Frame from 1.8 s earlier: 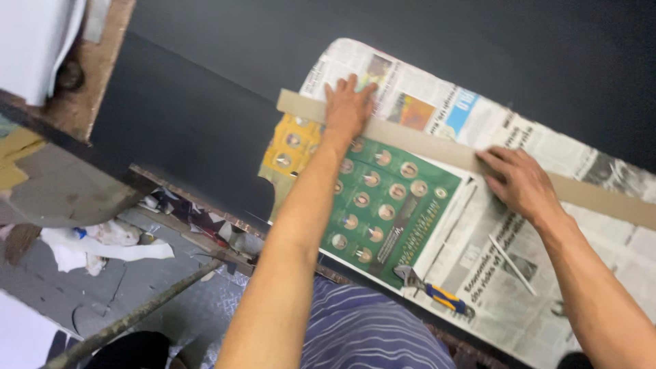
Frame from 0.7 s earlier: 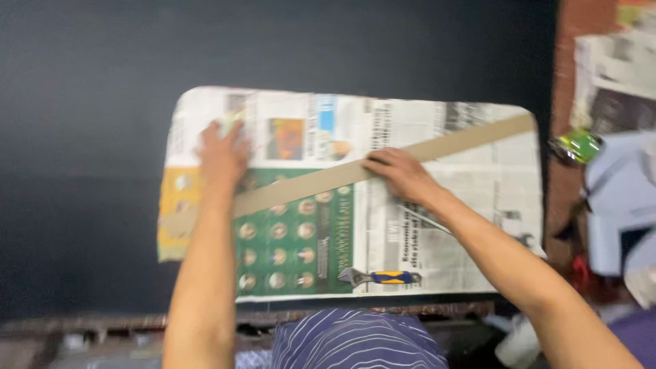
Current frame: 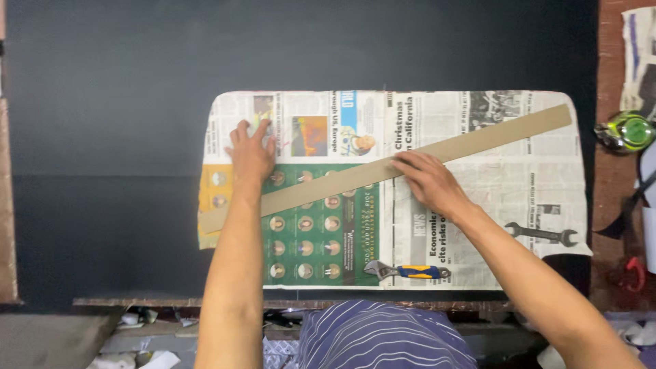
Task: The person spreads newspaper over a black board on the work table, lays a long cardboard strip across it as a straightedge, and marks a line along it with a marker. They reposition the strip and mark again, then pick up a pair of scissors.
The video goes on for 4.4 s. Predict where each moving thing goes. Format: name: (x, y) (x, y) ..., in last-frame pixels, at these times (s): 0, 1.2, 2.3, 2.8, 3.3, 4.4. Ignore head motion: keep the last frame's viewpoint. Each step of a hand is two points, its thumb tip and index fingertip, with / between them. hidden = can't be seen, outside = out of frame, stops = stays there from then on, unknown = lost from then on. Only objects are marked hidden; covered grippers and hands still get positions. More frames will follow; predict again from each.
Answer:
long tan cardboard strip: (390, 168) (380, 145) stops
left hand: (274, 140)/(267, 121) (366, 242)/(363, 221) (480, 284)/(483, 267) (483, 291)/(486, 274) (508, 284)/(512, 269) (505, 278)/(510, 263)
right hand: (408, 179)/(394, 162) (565, 318)/(577, 307) (611, 199)/(619, 185) (605, 223)/(605, 211) (631, 263)/(633, 250) outside

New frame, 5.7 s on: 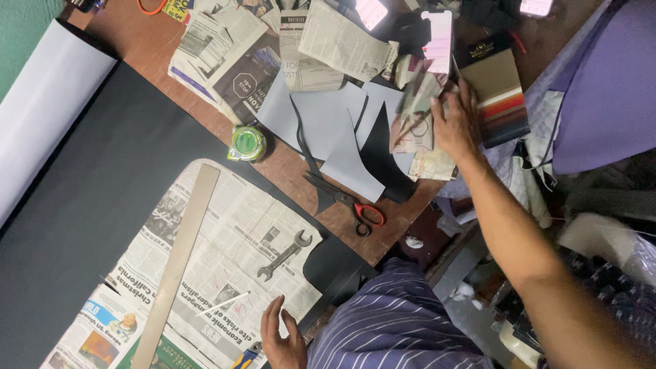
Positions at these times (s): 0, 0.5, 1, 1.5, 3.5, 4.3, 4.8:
long tan cardboard strip: (175, 264) (175, 264) (175, 264) (175, 264) (175, 264) (175, 264) (205, 295)
folded newspaper scrap with watch picture: (418, 115) (403, 115) (381, 128) (406, 121) hidden hidden hidden
left hand: (284, 311)/(280, 296) (286, 311)/(282, 296) (287, 310)/(283, 295) (284, 314)/(279, 299) outside/(168, 366) outside outside
right hand: (432, 102)/(440, 98) (410, 131)/(421, 114) (397, 145)/(406, 128) (484, 71)/(482, 61) (288, 153)/(289, 144) (89, 367)/(77, 368) (147, 293)/(135, 288)

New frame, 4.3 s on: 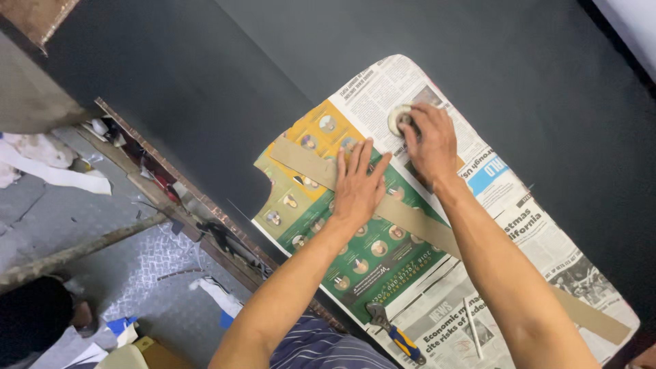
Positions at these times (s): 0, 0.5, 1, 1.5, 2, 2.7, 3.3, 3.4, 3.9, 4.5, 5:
long tan cardboard strip: (439, 235) (435, 242) (435, 231) (499, 151) (506, 162) (497, 157) (500, 160) (498, 160) (499, 165) (503, 170) (493, 159)
white marking pen: (474, 330) (474, 330) (474, 330) (474, 330) (465, 316) (634, 310) (631, 330) (627, 331) (618, 330) stops
round metal weight: (403, 120) (412, 106) stops
left hand: (381, 179)/(388, 153) (378, 220)/(395, 192) (385, 208)/(403, 185) (466, 115)/(493, 93) (458, 125)/(479, 86) (436, 117)/(436, 66) (435, 116)/(435, 68) stops
right hand: (403, 126)/(408, 112) (505, 242)/(514, 227) (524, 294)/(542, 275) (587, 245)/(617, 232) (451, 321)/(465, 307) (617, 291)/(641, 291) (602, 282)/(634, 285) (595, 281)/(631, 285) (592, 283)/(631, 287) (588, 280)/(631, 290) (591, 285)/(626, 288)

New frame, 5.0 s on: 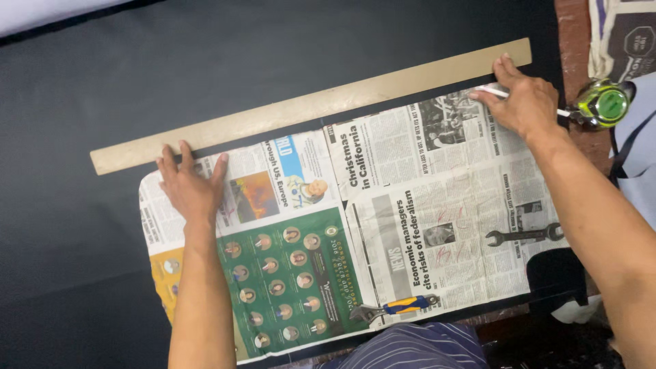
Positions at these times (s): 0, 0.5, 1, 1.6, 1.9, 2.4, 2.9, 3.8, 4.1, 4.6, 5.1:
long tan cardboard strip: (316, 105) (324, 104) (332, 102) (323, 105) (324, 104) (333, 102) (331, 103) (335, 101) (334, 101) (332, 102) (316, 107)
white marking pen: (521, 100) (521, 103) (507, 94) (522, 102) (520, 103) (506, 93) (501, 89) (501, 92) (501, 92) (507, 94) (512, 95)
left hand: (226, 159)/(183, 143) (226, 160)/(183, 145) (229, 158)/(185, 144) (227, 160)/(185, 145) (226, 161)/(184, 146) (229, 160)/(186, 145) (232, 156)/(186, 142) (232, 156)/(186, 144) (232, 156)/(186, 145) (228, 151)/(185, 145) (236, 136)/(182, 139)
right hand: (467, 95)/(495, 60) (465, 97)/(494, 61) (464, 91)/(493, 56) (464, 97)/(494, 60) (467, 96)/(495, 61) (463, 87)/(488, 69) (459, 83)/(471, 80) (460, 84)/(482, 77) (461, 83)/(479, 76) (466, 93)/(497, 59) (476, 95)/(499, 63)

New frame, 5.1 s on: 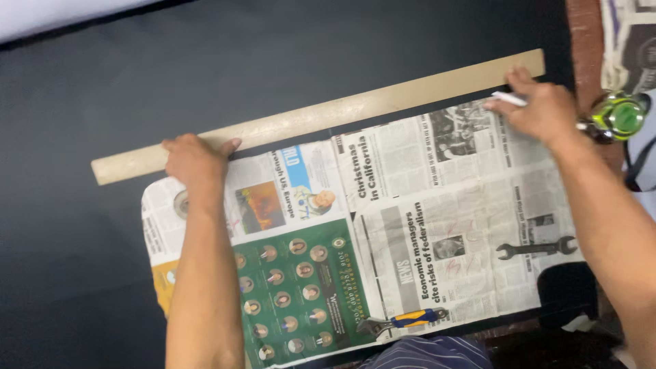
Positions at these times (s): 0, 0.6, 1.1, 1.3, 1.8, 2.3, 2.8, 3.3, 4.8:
long tan cardboard strip: (323, 115) (335, 113) (310, 119) (319, 116) (319, 114) (324, 111) (322, 95) (283, 74) (353, 249)
white marking pen: (523, 104) (297, 149) (197, 168) (189, 169) (542, 86) (444, 73) (400, 66) hidden (444, 205)
left hand: (240, 144)/(184, 146) (230, 136)/(193, 133) (220, 129)/(191, 137) (221, 127)/(196, 136) (227, 137)/(198, 129) (241, 130)/(184, 134) (256, 278)/(231, 273) (218, 296)/(195, 297) (199, 315)/(176, 320)
right hand: (486, 104)/(510, 71) (315, 150)/(306, 140) (224, 165)/(218, 156) (217, 170)/(218, 165) (550, 86)/(544, 78) (456, 81)/(453, 62) (395, 90)/(414, 66) (418, 86)/(426, 73) (459, 212)/(451, 201)

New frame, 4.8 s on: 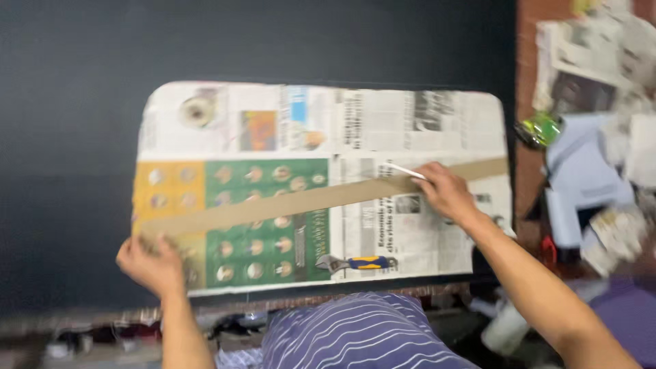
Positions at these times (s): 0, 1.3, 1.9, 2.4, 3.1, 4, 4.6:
long tan cardboard strip: (328, 197) (324, 197) (362, 196) (362, 196) (362, 196) hidden hidden
white marking pen: (410, 172) (482, 190) (529, 208) stops
red-handled scissors: (547, 238) (547, 238) (556, 231) (550, 247) (567, 305) (555, 288) (560, 288)
left hand: (163, 237)/(139, 235) (169, 228)/(136, 224) (411, 256)/(419, 241) (455, 259)/(459, 248) (469, 301)/(460, 302) (494, 283)/(490, 281) (499, 286)/(494, 284)
right hand: (420, 182)/(415, 174) (478, 202)/(483, 195) (532, 243)/(544, 232) (527, 272)/(538, 245) (579, 327)/(557, 311) (577, 297)/(557, 281) (578, 298)/(556, 281)

